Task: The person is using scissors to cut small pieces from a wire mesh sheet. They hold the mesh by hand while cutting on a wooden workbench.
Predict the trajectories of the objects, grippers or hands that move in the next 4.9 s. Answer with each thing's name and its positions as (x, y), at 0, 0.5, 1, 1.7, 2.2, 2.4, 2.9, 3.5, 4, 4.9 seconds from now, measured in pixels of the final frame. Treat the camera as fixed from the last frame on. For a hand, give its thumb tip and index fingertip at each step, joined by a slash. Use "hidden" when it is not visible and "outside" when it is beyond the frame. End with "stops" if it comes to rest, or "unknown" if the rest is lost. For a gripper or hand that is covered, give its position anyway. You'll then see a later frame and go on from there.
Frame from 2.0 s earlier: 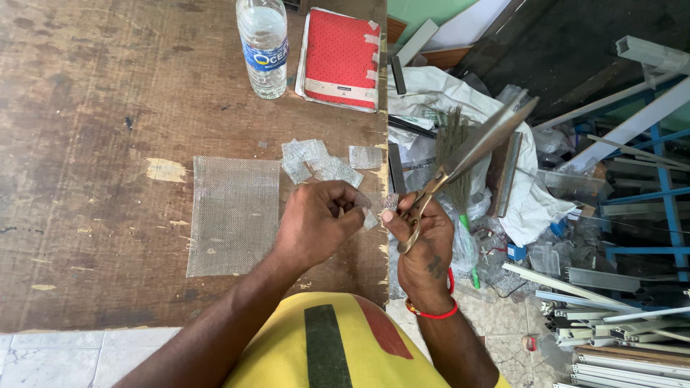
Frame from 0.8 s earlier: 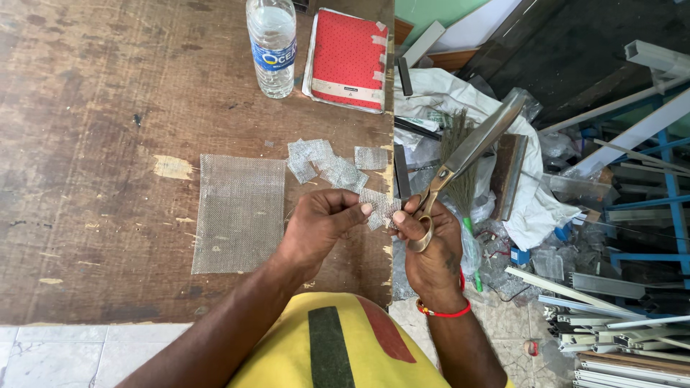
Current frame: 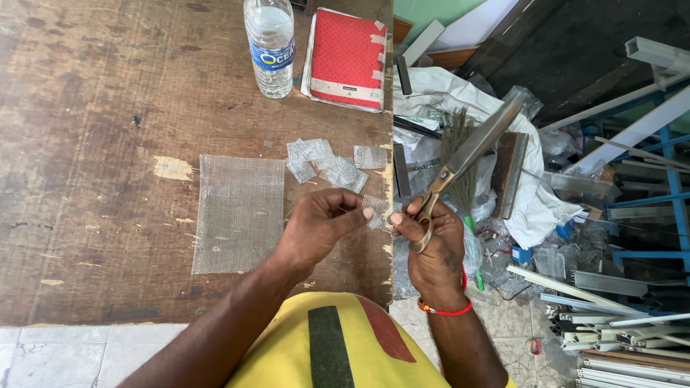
large metal scissors: (451, 170) (433, 174) (356, 216) (368, 185) (343, 212) (309, 230) (348, 219) (357, 216) (356, 214) (366, 214)
small wire mesh piece: (379, 211) (363, 191) (335, 163) (291, 189) (270, 189) (257, 176) (332, 171) (342, 176) (343, 175) (348, 174)
left hand: (367, 215)/(364, 216) (346, 191)/(344, 192) (322, 169)/(322, 165) (276, 190)/(274, 189) (262, 193)/(265, 193) (247, 190)/(246, 189) (321, 179)/(318, 176) (334, 179)/(332, 179) (333, 180)/(331, 179) (343, 179)/(342, 177)
right hand: (397, 219)/(411, 211) (406, 218)/(400, 216) (376, 262)/(350, 262) (390, 206)/(361, 226) (362, 246)/(347, 247) (333, 275)/(314, 276) (365, 268)/(348, 266) (373, 262)/(355, 263) (372, 265)/(354, 261) (371, 252)/(367, 269)

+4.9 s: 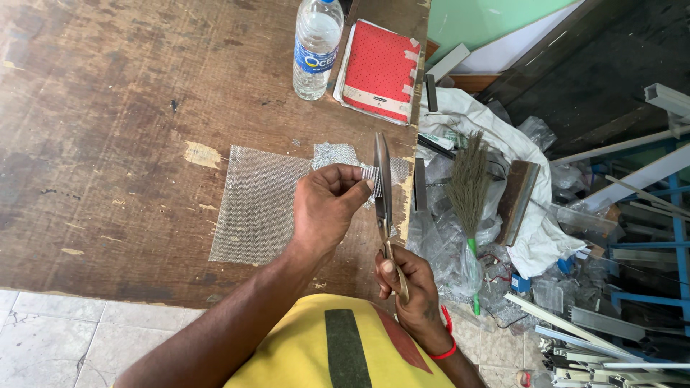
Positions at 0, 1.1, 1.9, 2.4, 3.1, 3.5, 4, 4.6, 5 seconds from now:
small wire mesh piece: (374, 179) (360, 175) (363, 182) (365, 185) (369, 185) (359, 177) (357, 176) (365, 185) (368, 188)
left hand: (369, 183)/(367, 181) (353, 177)/(353, 163) (359, 184)/(347, 160) (365, 189)/(352, 167) (367, 188)/(354, 169) (359, 181)/(356, 170) (354, 178)/(350, 174) (360, 186)/(360, 185) (365, 190)/(363, 188)

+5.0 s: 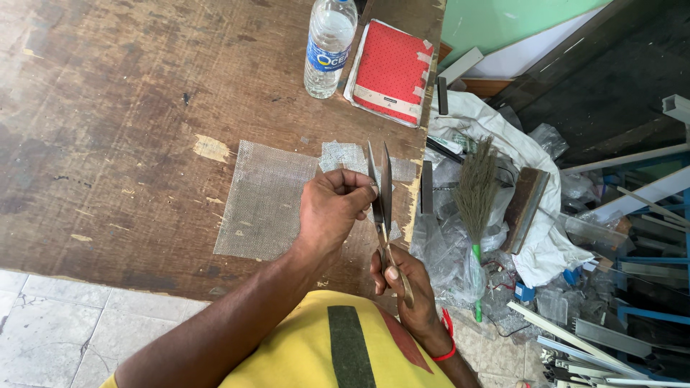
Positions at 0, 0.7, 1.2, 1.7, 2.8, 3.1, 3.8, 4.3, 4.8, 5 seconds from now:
large metal scissors: (383, 223) (384, 224) (384, 223) (424, 222) (411, 222) (397, 232) (444, 228) (448, 235) (433, 235) (416, 234)
large wire mesh sheet: (265, 200) (265, 200) (265, 200) (265, 200) (289, 171) (285, 98) (303, 204) (290, 210) stops
small wire mesh piece: (403, 169) (403, 169) (403, 169) (403, 169) (403, 169) (403, 169) (403, 169) (420, 166) (408, 152) (396, 159)
left hand: (373, 191)/(371, 189) (374, 192)/(373, 190) (373, 191)/(374, 189) (356, 200)/(355, 183) (250, 162)/(248, 158) (236, 105)/(239, 99) (280, 171)/(271, 155) (407, 175)/(417, 149) (394, 150)/(388, 146) (375, 158)/(372, 150)
right hand: (392, 269)/(372, 272) (389, 267)/(374, 273) (386, 263)/(378, 278) (424, 258)/(407, 267) (416, 259)/(396, 266) (407, 271)/(379, 267) (451, 260)/(423, 263) (449, 271)/(422, 273) (438, 271)/(411, 273) (423, 272)/(396, 271)

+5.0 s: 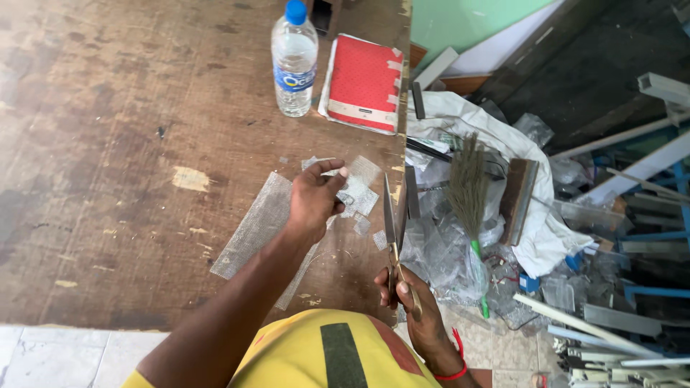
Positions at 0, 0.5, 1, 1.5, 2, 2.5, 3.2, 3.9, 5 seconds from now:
large metal scissors: (394, 244) (378, 245) (379, 238) (379, 236) (380, 237) (385, 237) (375, 244) (373, 236) (375, 233)
small wire mesh piece: (362, 172) (359, 190) (367, 194) (367, 193) (365, 192) (343, 192) (360, 192) stops
left hand: (346, 172)/(343, 164) (359, 196)/(353, 194) (367, 199)/(359, 202) (366, 200)/(360, 200) (365, 200)/(358, 203) (353, 201)/(350, 185) (355, 192)/(350, 190) (360, 198)/(356, 193) (363, 201)/(357, 197)
right hand: (403, 281)/(379, 283) (389, 284)/(367, 286) (390, 279)/(367, 277) (384, 275)/(376, 289) (381, 274)/(379, 292) (391, 273)/(379, 289) (384, 280)/(362, 283) (381, 275)/(361, 277) (379, 271)/(374, 290)

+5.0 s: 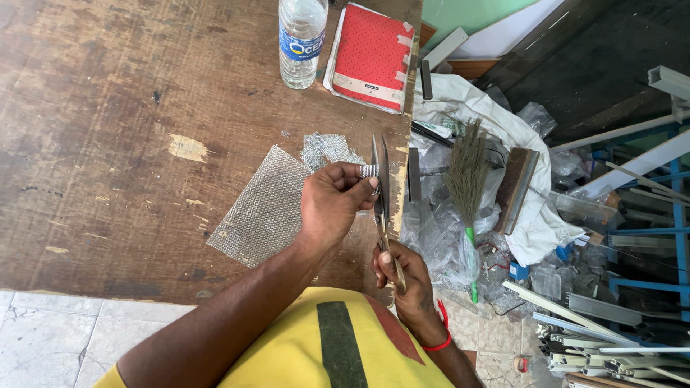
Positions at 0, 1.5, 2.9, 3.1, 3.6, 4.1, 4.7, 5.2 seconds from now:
large metal scissors: (383, 214) (384, 203) (407, 199) (403, 196) (489, 199) (378, 211) (374, 206) (374, 205)
small wire mesh piece: (371, 175) (373, 183) (357, 172) (357, 175) (290, 140) (343, 168) (363, 173) (365, 174)
left hand: (373, 181)/(367, 176) (375, 188)/(371, 186) (362, 174)/(360, 166) (361, 176)/(359, 166) (292, 144)/(287, 137) (343, 170)/(341, 155) (360, 178)/(349, 159) (362, 178)/(351, 160)
right hand: (386, 252)/(379, 271) (386, 237)/(375, 256) (441, 228)/(400, 244) (413, 235)/(392, 242) (495, 222)/(461, 229) (390, 247)/(369, 252) (384, 246)/(367, 254) (384, 246)/(367, 254)

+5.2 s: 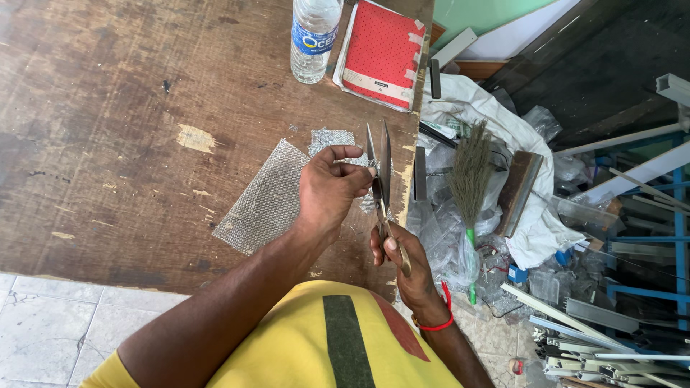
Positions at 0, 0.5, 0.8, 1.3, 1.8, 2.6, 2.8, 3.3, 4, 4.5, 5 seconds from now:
large metal scissors: (382, 199) (381, 201) (380, 200) (381, 207) (377, 213) (377, 210) (378, 209) (378, 209) (403, 207) (404, 209) (386, 225)
large wire mesh sheet: (273, 203) (273, 203) (273, 203) (273, 203) (273, 203) (273, 203) (273, 203) (273, 203) (273, 203) (301, 204) (259, 88)
small wire mesh piece: (373, 168) (372, 172) (372, 172) (365, 172) (365, 173) (368, 177) (369, 178) (370, 182) hidden hidden hidden
left hand: (370, 172)/(359, 154) (371, 176)/(358, 155) (371, 176)/(357, 157) (364, 174)/(359, 166) (362, 176)/(358, 167) (365, 179)/(363, 172) (366, 181)/(364, 175) (368, 182)/(366, 178) (330, 172)/(329, 149) (283, 218)/(263, 168) (229, 119)/(219, 113)
right hand: (390, 239)/(372, 248) (389, 239)/(370, 247) (383, 237)/(374, 252) (382, 241)/(376, 256) (385, 251)/(371, 260) (384, 249)/(368, 257) (383, 248)/(369, 256) (382, 247)/(372, 258) (406, 239)/(392, 253) (407, 242)/(394, 256) (399, 264)/(374, 266)

